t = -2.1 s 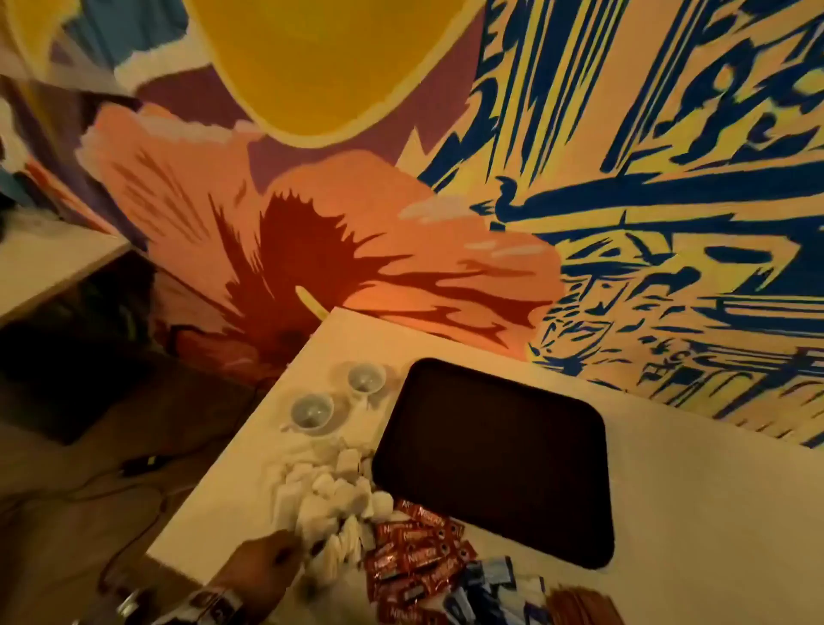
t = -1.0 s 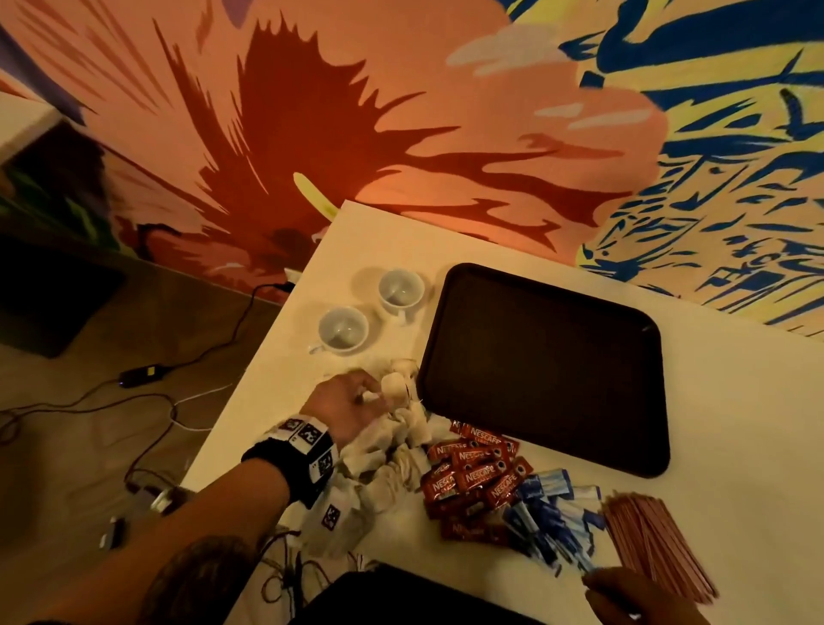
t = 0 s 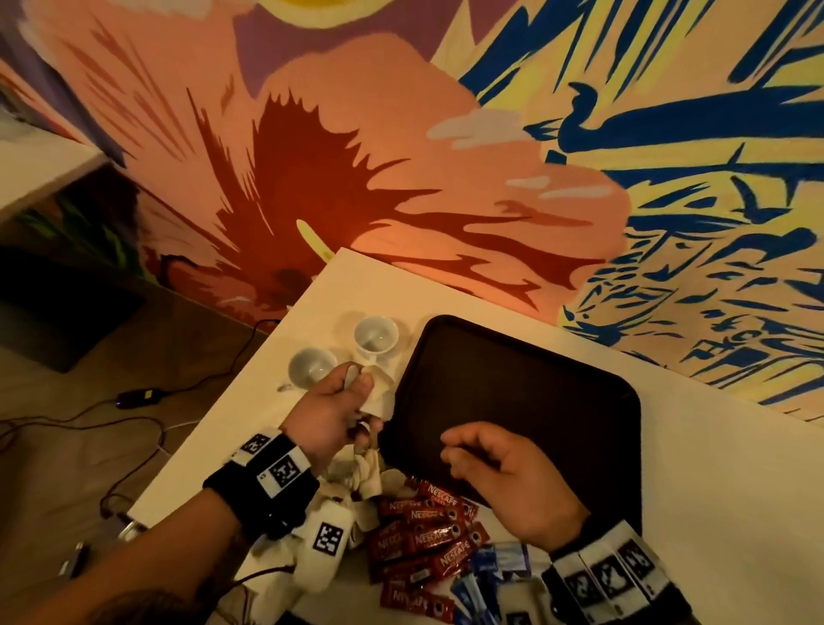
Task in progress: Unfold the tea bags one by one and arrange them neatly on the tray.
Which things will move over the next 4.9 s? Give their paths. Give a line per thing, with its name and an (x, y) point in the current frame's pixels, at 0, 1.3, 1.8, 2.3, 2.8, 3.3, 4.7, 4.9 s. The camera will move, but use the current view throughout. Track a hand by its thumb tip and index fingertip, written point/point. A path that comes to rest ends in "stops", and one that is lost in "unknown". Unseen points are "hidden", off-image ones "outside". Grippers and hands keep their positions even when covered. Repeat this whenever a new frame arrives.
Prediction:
white tea bag: hidden (448, 356) (437, 357) (446, 353) (442, 333) (443, 327) stops
left hand: (373, 376)/(375, 378) (433, 349)/(452, 364) (433, 361)/(429, 355) (406, 353)/(407, 368) (406, 364)/(410, 374) (409, 367)/(411, 374) (410, 368)/(408, 373) (416, 369)/(415, 373)
right hand: (449, 451)/(440, 436) (439, 363)/(458, 371) (440, 365)/(441, 368) (447, 344)/(450, 342) (447, 322)/(450, 325) (448, 316)/(454, 311) (467, 323)/(471, 324) (466, 322)/(468, 324)

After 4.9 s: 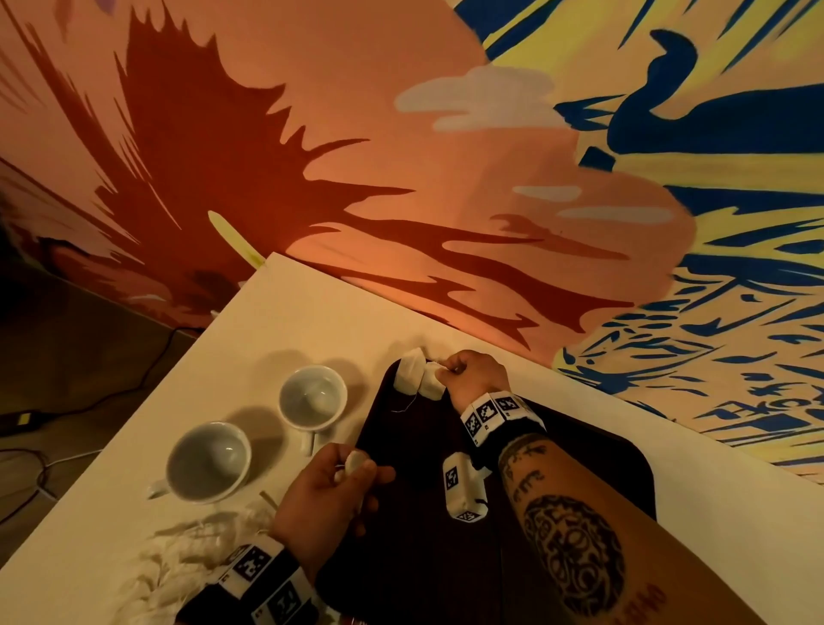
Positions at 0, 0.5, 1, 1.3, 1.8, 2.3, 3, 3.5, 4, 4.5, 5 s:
white tea bag: hidden (388, 453) (419, 445) (417, 460) (455, 413) (457, 391) stops
white tea bag: hidden (360, 458) (378, 472) (383, 475) (362, 463) (355, 457) (388, 450) (429, 471) (483, 409) (481, 397) (483, 398)
left hand: (370, 463)/(370, 466) (402, 464)/(390, 450) (426, 470)/(417, 459) (419, 465)/(426, 463) (397, 458)/(387, 468) (373, 463)/(368, 462) (400, 452)/(404, 451) (427, 481)/(428, 492) (367, 494)/(374, 485) (332, 530)/(345, 512) (279, 606)/(260, 527)
right hand: (440, 368)/(443, 369) (441, 374)/(444, 366) (442, 446)/(441, 449) (430, 462)/(433, 446) (459, 400)/(460, 400) (465, 377)/(467, 376) (428, 420)/(429, 411) (432, 471)/(425, 467) (487, 401)/(490, 397) (481, 388)/(485, 381) (464, 447)/(470, 422)

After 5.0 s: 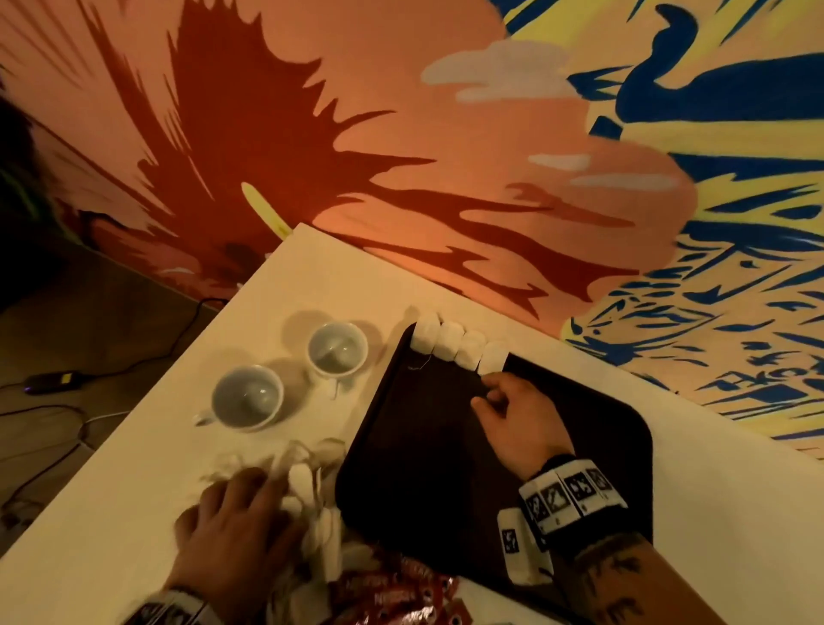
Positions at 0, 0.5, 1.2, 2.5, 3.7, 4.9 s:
white tea bag: hidden hidden (374, 467) (412, 359) (418, 347) (418, 347)
white tea bag: hidden hidden hidden hidden (407, 414) (439, 370)
flat translucent tea bag: hidden hidden (343, 525) hidden (300, 437) (300, 437)
left hand: (308, 517)/(290, 458) (271, 469)/(257, 478) (395, 444)/(385, 448) (355, 431)/(364, 418) (422, 415)/(425, 406) (368, 420)/(379, 413)
right hand: (474, 396)/(480, 377) (410, 539)/(403, 509) (414, 484)/(411, 458) (415, 344)/(422, 343) (414, 398)/(412, 407) (439, 359)/(448, 353)

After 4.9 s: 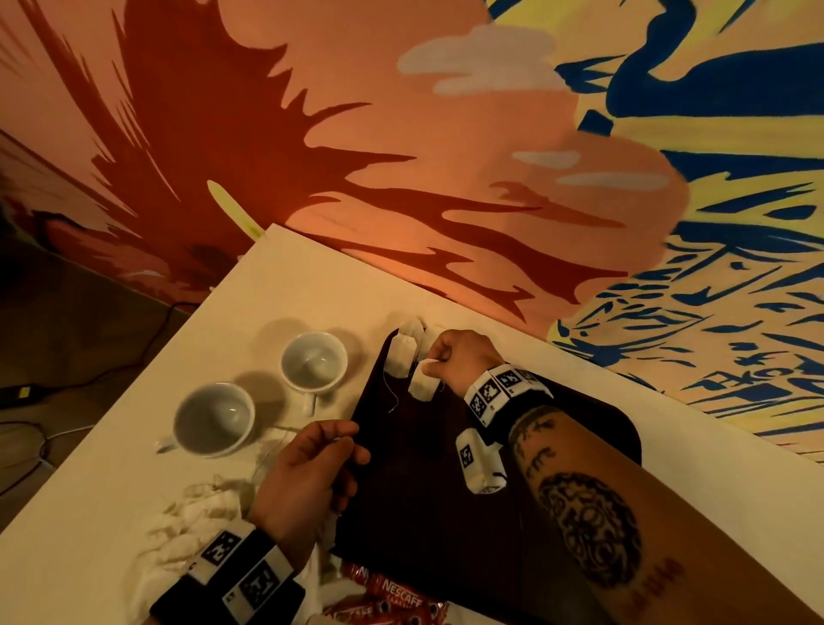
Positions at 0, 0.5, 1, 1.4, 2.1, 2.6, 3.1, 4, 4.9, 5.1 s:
white tea bag: hidden hidden (361, 453) (399, 431) (436, 426) (434, 424) (425, 448) (451, 380) (456, 372) (456, 372)
left hand: (347, 439)/(360, 432) (351, 436)/(365, 424) (345, 413)/(356, 381) (379, 392)/(392, 376) (444, 426)/(443, 427) (422, 416)/(421, 438) (418, 415)/(416, 436) (374, 453)/(382, 442) (275, 492)/(285, 484) (288, 574)/(273, 509)
right hand: (423, 368)/(432, 361) (423, 354)/(432, 347) (361, 436)/(378, 432) (405, 450)/(415, 436) (449, 419)/(449, 406) (453, 416)/(457, 403) (422, 441)/(407, 432) (453, 367)/(456, 364) (428, 452)/(429, 445) (408, 503)/(407, 493)

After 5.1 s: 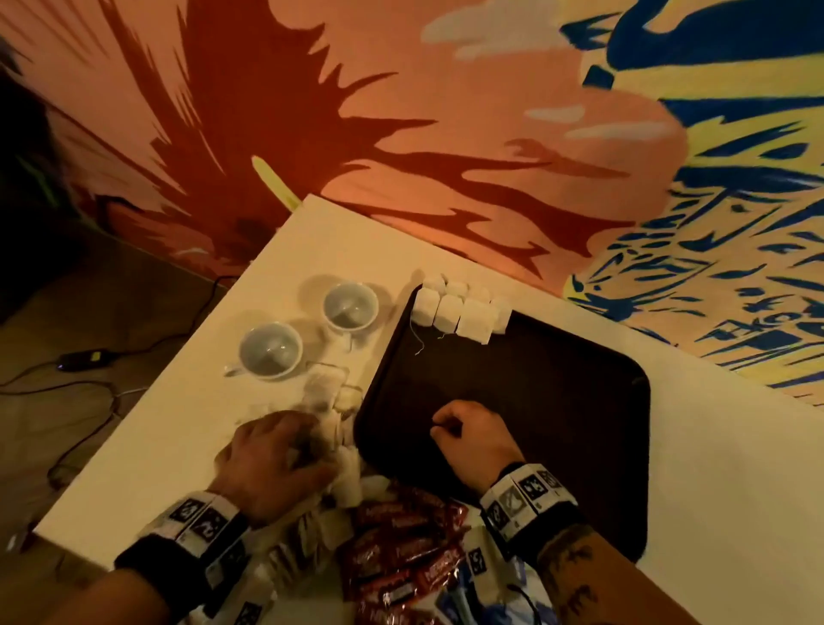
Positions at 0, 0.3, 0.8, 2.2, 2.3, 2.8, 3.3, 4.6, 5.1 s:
white tea bag: hidden hidden hidden (387, 406) (397, 400) (409, 389) (451, 348) (473, 334) (479, 328)
handful of folded tea bags: hidden hidden hidden (372, 414) (380, 408) (389, 400) (399, 392) (383, 379) (408, 396)
left hand: (334, 468)/(318, 426) (315, 465)/(318, 432) (315, 386)/(301, 419) (379, 335)/(389, 335) (399, 347)/(395, 342) (401, 345)/(391, 344) (419, 336)/(422, 350) (404, 337)/(399, 374) (402, 321)/(441, 360)
right hand: (433, 426)/(431, 419) (423, 447)/(421, 439) (410, 447)/(404, 436) (378, 396)/(396, 391) (384, 392)/(409, 385) (396, 396)/(405, 372) (443, 370)/(472, 327) (477, 326)/(484, 323) (410, 359)/(414, 339)

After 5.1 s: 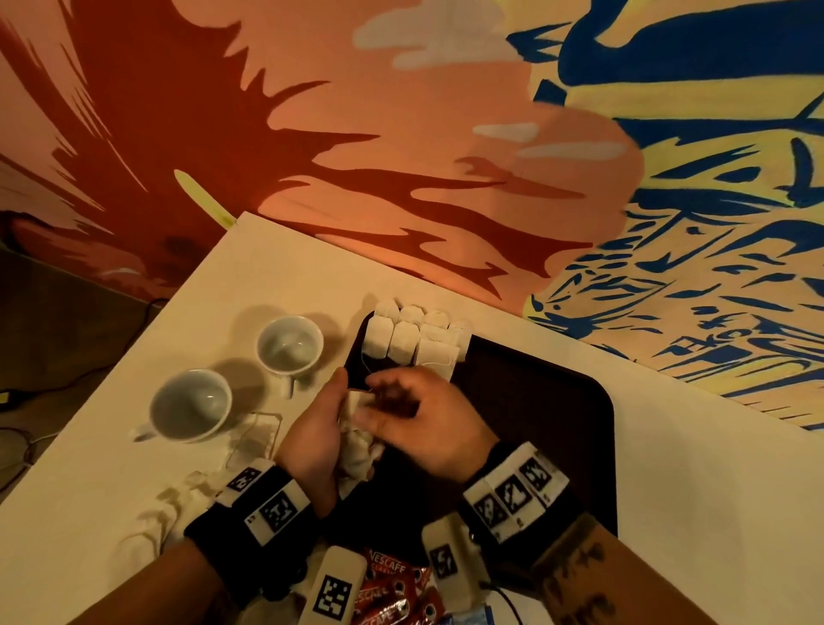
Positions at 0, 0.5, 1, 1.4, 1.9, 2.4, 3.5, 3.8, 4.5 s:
white tea bag: (359, 406) (408, 401) (394, 419) (386, 370) (372, 357) stops
white tea bag: hidden hidden hidden hidden hidden (333, 390) (382, 396) (392, 405) (433, 384)
handful of folded tea bags: (357, 451) (368, 464) (355, 453) (318, 439) (318, 436) (339, 431) (356, 444) (352, 429) (336, 434)
left hand: (346, 365)/(394, 403) (391, 405)/(401, 416) (388, 412)/(387, 415) (325, 389)/(328, 411) (326, 395)/(333, 422) (343, 385)/(349, 399) (379, 402)/(387, 392) (387, 412)/(378, 402) (366, 414)/(368, 410)
right hand: (356, 412)/(361, 385) (394, 409)/(407, 409) (384, 430)/(389, 398) (386, 360)/(389, 361) (374, 346)/(377, 344) (373, 336)/(381, 323) (396, 417)/(407, 395) (391, 399)/(394, 399) (436, 370)/(441, 364)

